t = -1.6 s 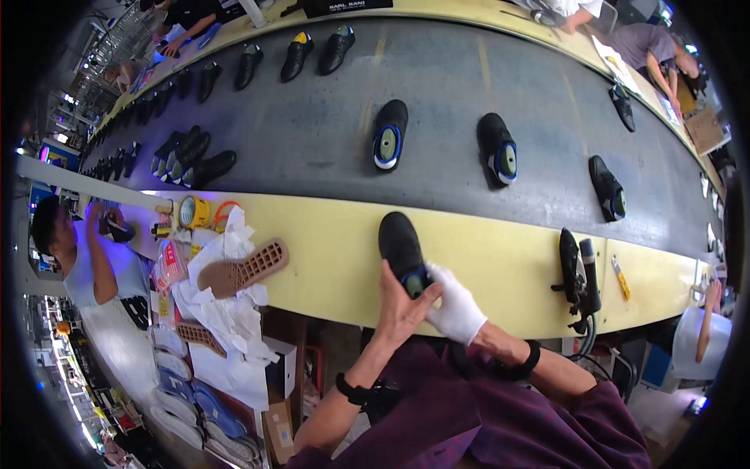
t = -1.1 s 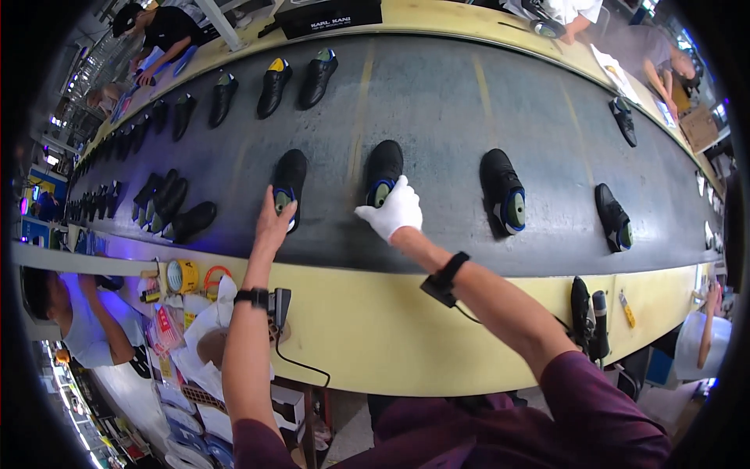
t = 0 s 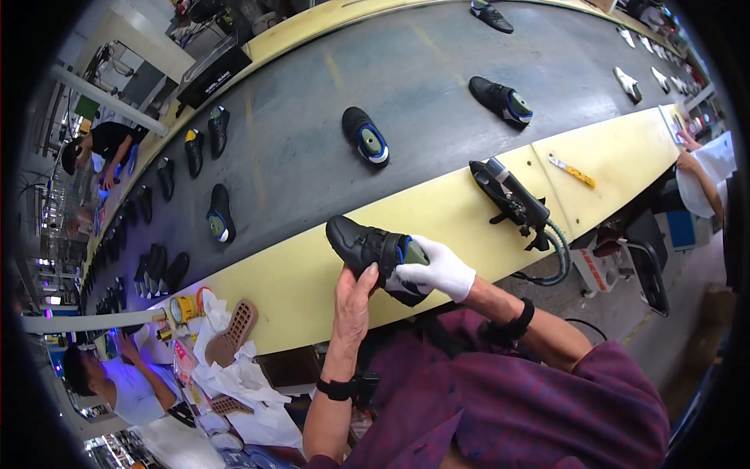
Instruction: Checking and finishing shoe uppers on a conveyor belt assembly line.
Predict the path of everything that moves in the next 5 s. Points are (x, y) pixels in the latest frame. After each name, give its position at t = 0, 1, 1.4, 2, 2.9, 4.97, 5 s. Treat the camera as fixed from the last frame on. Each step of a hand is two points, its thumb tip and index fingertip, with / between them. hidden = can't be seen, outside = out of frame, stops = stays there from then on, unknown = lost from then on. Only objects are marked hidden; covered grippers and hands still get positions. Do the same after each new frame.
black strap sneaker: (375, 254) (281, 211) (254, 202) (230, 214) stops
black strap sneaker: (366, 136) (355, 136) (347, 158) (388, 237) (301, 193) (249, 192) (249, 192)
black strap sneaker: (500, 101) (500, 101) (500, 101) (500, 101) (480, 108) (422, 252) (422, 250)
black handheld steam iron with hoses: (510, 197) (510, 197) (510, 197) (510, 197) (510, 197) (455, 243) (455, 241)
left hand: (370, 266)/(370, 246) (267, 202)/(271, 207) (261, 210)/(233, 205) (364, 262)/(376, 207) (287, 203)/(276, 194) (401, 285)/(396, 274) (400, 284)/(395, 273)
right hand: (397, 273)/(391, 254) (363, 161)/(382, 141) (364, 164)/(363, 167) (405, 250)/(400, 240) (485, 121)/(491, 112) (438, 264)/(456, 250) (438, 263)/(457, 249)

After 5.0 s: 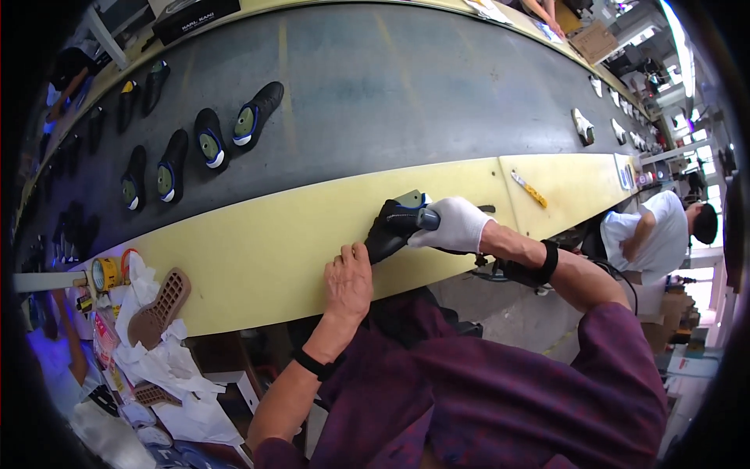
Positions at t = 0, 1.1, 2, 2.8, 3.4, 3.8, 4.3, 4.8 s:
black strap sneaker: (393, 229) (392, 222) (364, 232) (368, 221) (373, 222) (369, 234) (350, 253) (300, 107)
black handheld steam iron with hoses: (436, 223) (432, 229) (499, 193) stops
left hand: (359, 264)/(355, 251) (349, 274)/(340, 257) (370, 257)/(368, 227) (374, 238)/(367, 211) (381, 237)/(374, 211) (355, 254)/(356, 216) (360, 275)/(334, 255) (281, 131)/(276, 118)
right hand: (413, 243)/(429, 232) (420, 252)/(434, 237) (395, 228)/(386, 210) (372, 188)/(374, 189) (389, 214)/(385, 205) (381, 215)/(375, 197) (342, 262)/(355, 255) (304, 123)/(325, 108)

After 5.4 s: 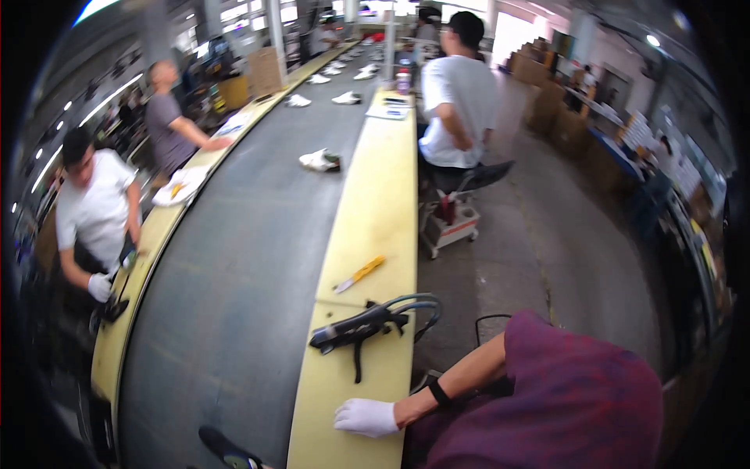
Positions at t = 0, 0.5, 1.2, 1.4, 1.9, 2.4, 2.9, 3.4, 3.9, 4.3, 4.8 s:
black strap sneaker: (230, 451) hidden hidden hidden hidden hidden hidden outside stops
left hand: (264, 465)/(249, 466) (300, 468)/(280, 468) stops
right hand: (350, 429)/(335, 426) (370, 416)/(355, 409) (366, 416)/(354, 410) (366, 417)/(352, 409) (366, 419)/(354, 411) (367, 418)/(354, 411) (368, 417)/(356, 410) (376, 416)/(362, 412) (384, 415)/(367, 413) (386, 405)/(363, 406) (383, 408)/(363, 407)

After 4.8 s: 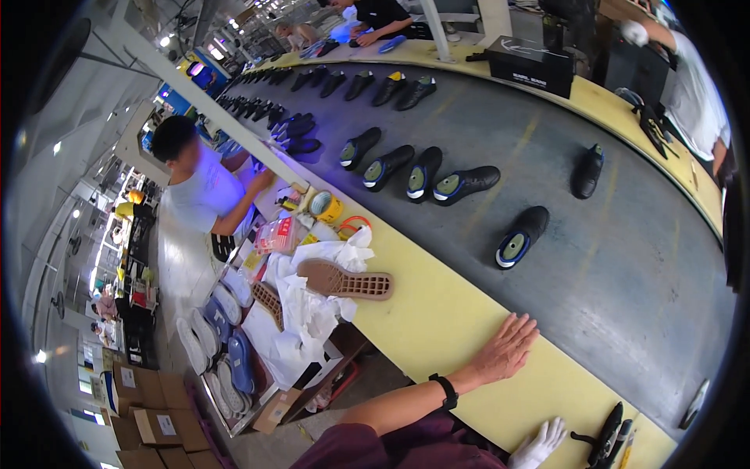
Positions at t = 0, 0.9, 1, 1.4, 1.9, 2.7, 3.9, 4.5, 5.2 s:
left hand: (525, 353)/(534, 329) (535, 351)/(547, 330) (522, 350)/(537, 332) (514, 336)/(526, 315) (512, 336)/(523, 314) (602, 423)/(625, 399) (622, 372)/(628, 355) (552, 385)/(564, 374) (542, 406)/(564, 381)
right hand: (529, 435)/(544, 423) (532, 437)/(546, 424) (518, 433)/(529, 420) (524, 425)/(538, 413) (523, 426)/(535, 414) (529, 425)/(542, 416) (543, 441)/(555, 430) (618, 431)/(624, 422) unknown

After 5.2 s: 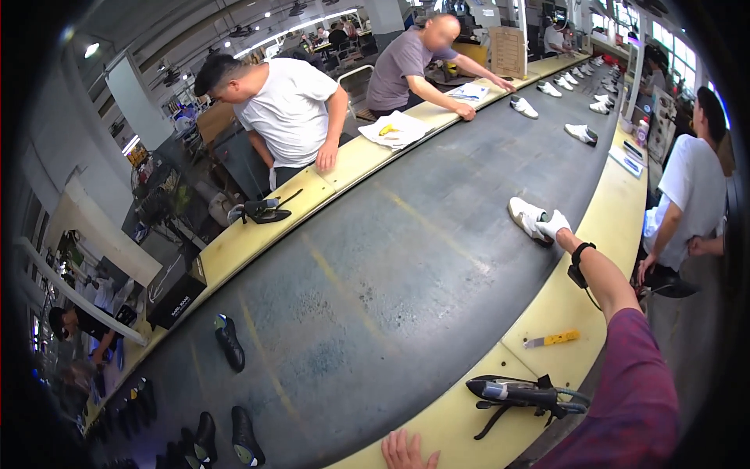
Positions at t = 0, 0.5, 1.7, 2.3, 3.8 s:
white strap sneaker: (530, 219) (516, 228) outside outside outside
left hand: (435, 454)/(414, 436) (439, 452)/(415, 433) outside outside outside
right hand: (534, 223)/(548, 216) (505, 236)/(517, 232) outside outside outside/(411, 453)

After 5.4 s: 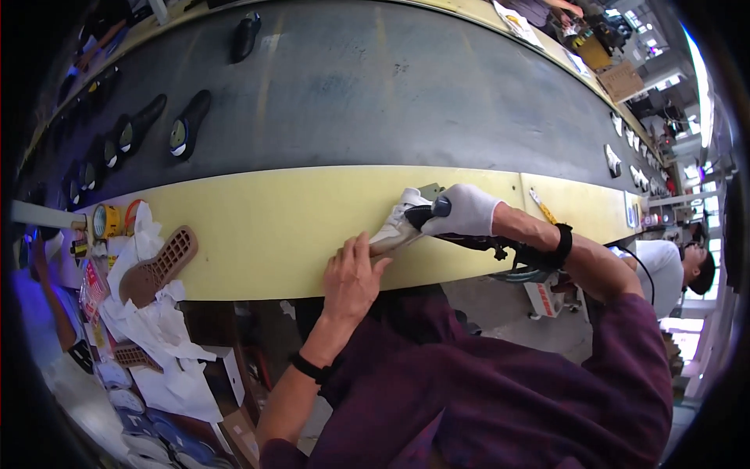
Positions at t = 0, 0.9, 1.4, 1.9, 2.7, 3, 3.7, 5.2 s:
black handheld steam iron with hoses: (448, 220) (455, 221) (446, 221) (441, 217) (516, 208) stops
white strap sneaker: (398, 224) (401, 232) (392, 227) (393, 223) (421, 215) (406, 222) (396, 225) (411, 243)
left hand: (381, 263)/(364, 239) (386, 268)/(378, 243) (372, 261)/(363, 241) (365, 257)/(359, 241) (394, 242)/(415, 220) (388, 246)/(404, 216) (393, 247)/(403, 211) (379, 250)/(419, 212)
right hand: (425, 234)/(443, 226) (437, 238)/(455, 231) (431, 236)/(450, 232) (431, 236)/(448, 231) (501, 189)/(510, 193) (444, 213)/(443, 201) (410, 211)/(411, 204) (437, 267)/(417, 248)

